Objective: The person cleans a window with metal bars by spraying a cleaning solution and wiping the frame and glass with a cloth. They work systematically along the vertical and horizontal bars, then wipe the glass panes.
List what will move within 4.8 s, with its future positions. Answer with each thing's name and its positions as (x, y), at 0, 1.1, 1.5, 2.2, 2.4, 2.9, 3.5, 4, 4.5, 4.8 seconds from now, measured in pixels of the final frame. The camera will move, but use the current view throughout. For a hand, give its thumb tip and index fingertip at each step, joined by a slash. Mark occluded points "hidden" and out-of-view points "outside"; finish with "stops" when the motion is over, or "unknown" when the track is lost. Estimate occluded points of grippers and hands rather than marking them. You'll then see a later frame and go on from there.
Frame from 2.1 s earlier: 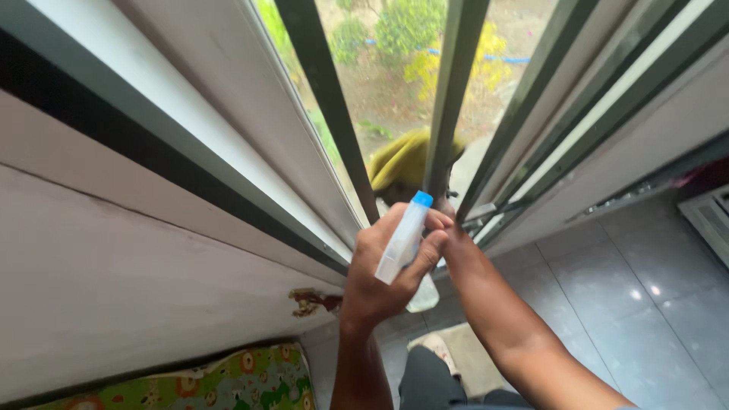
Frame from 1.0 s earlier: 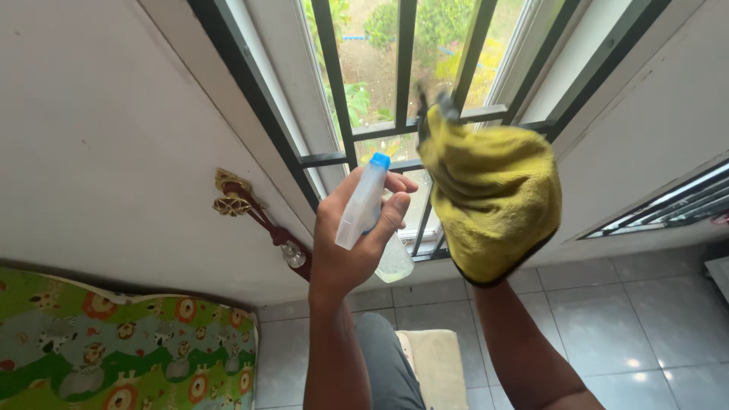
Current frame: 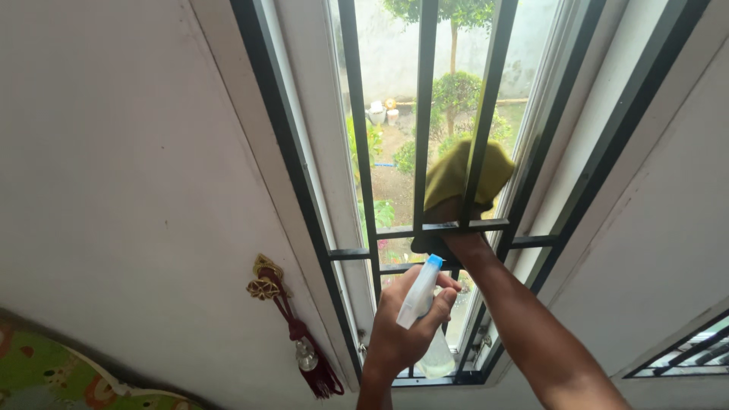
clear spray bottle with blue nozzle: (428, 317) (443, 311) (436, 302) (446, 312) (441, 319) (436, 365) (428, 380) (420, 359) (412, 362) (417, 353)
yellow and grey cloth: (465, 184) (426, 174) (470, 168) (399, 176) (437, 182) (494, 281) (470, 350) (446, 294) (473, 273) (480, 224)
left hand: (454, 289)/(451, 290) (470, 285)/(468, 283) (464, 282)/(462, 280) (471, 289)/(470, 288) (465, 295)/(463, 293) (459, 336)/(458, 336) (448, 357)/(448, 354) (442, 343)/(440, 340) (436, 351)/(434, 347) (440, 343)/(438, 339)
right hand: (425, 210)/(436, 177) (413, 201)/(414, 185) (437, 177)/(453, 152) (408, 203)/(406, 176) (435, 199)/(423, 183) (469, 286)/(474, 265) (440, 351)/(457, 333) (418, 319)/(421, 304) (416, 288)/(427, 273) (415, 272)/(428, 255)

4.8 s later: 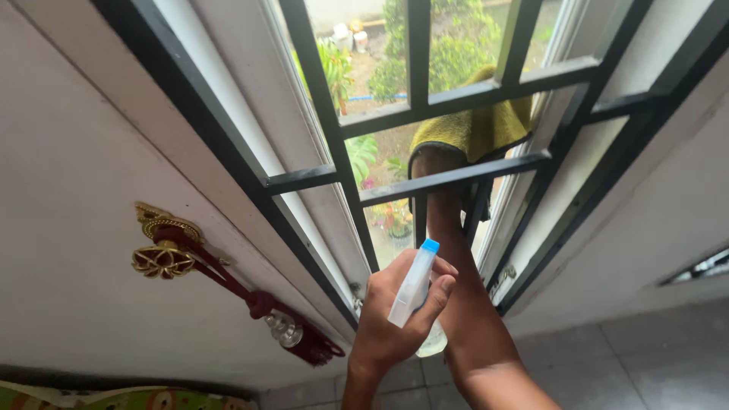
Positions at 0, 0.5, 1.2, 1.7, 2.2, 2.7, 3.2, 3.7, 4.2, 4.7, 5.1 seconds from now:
clear spray bottle with blue nozzle: (420, 300) (422, 297) (411, 307) (413, 303) (411, 309) (406, 308) (408, 315) (409, 313) (406, 314) (399, 310) (397, 312)
yellow and grey cloth: (476, 128) (460, 122) (412, 207) (419, 179) (461, 207) (419, 243) (417, 232) (467, 246) (462, 246) (420, 211) (430, 250)
left hand: (452, 279)/(448, 274) (450, 278)/(448, 275) (436, 284)/(435, 282) (436, 282)/(434, 279) (433, 289)/(433, 287) (429, 288)/(428, 286) (430, 292)/(429, 288) (432, 294)/(430, 291) (424, 293)/(423, 291) (419, 292)/(418, 290) (415, 288)/(415, 286)
right hand: (403, 205)/(416, 181) (398, 211)/(415, 184) (392, 236)/(417, 204) (416, 195)/(430, 177) (420, 218)/(425, 203) (399, 256)/(399, 232) (433, 213)/(416, 210) (422, 252)/(424, 247) (418, 244)/(423, 237) (411, 220)/(417, 213) (422, 246)/(429, 240)

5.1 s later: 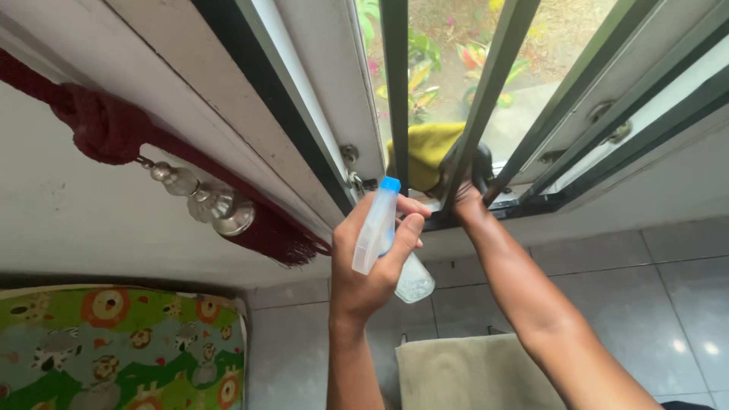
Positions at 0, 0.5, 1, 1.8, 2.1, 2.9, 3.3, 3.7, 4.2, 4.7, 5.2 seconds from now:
clear spray bottle with blue nozzle: (390, 241) (398, 231) (395, 232) (390, 236) (378, 235) (439, 341) (457, 354) (449, 344) (442, 335) (459, 321) (460, 311)
yellow and grey cloth: (433, 156) (495, 145) (436, 169) (432, 176) (454, 149) (551, 282) outside outside (450, 371) (448, 345) (452, 338)
left hand: (420, 209)/(420, 206) (430, 208)/(428, 202) (418, 199)/(414, 196) (412, 200)/(408, 196) (404, 199)/(401, 197) (462, 310)/(450, 308) (478, 357)/(462, 334) (485, 378)/(476, 352) (484, 361)/(470, 349) (469, 330)/(459, 320) (456, 384)/(453, 372)
right hand: (423, 151)/(432, 143) (456, 146)/(463, 147) (442, 165)/(448, 173) (458, 144)/(443, 155) (466, 153)/(455, 152) (584, 306)/(579, 273) outside outside (539, 384)/(540, 373) (456, 335)/(463, 329) (458, 326)/(467, 317)

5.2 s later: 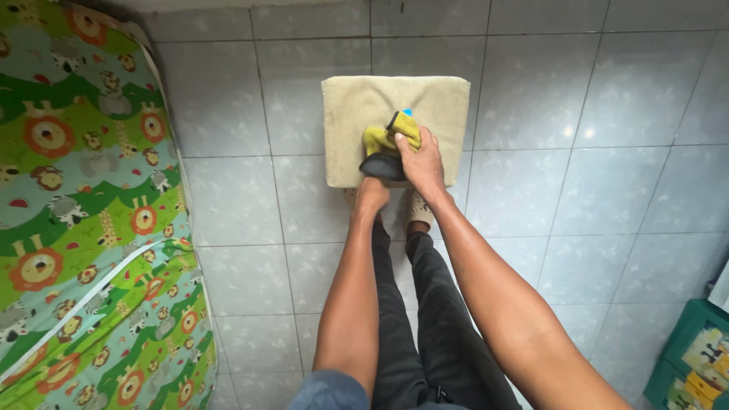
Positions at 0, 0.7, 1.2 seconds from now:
yellow and grey cloth: (388, 146) (401, 144) (404, 137)
left hand: (382, 185)/(382, 173) (404, 175)/(378, 137) (405, 173)/(373, 137)
right hand: (399, 138)/(411, 128) (404, 152)/(433, 123) (411, 176)/(435, 143)

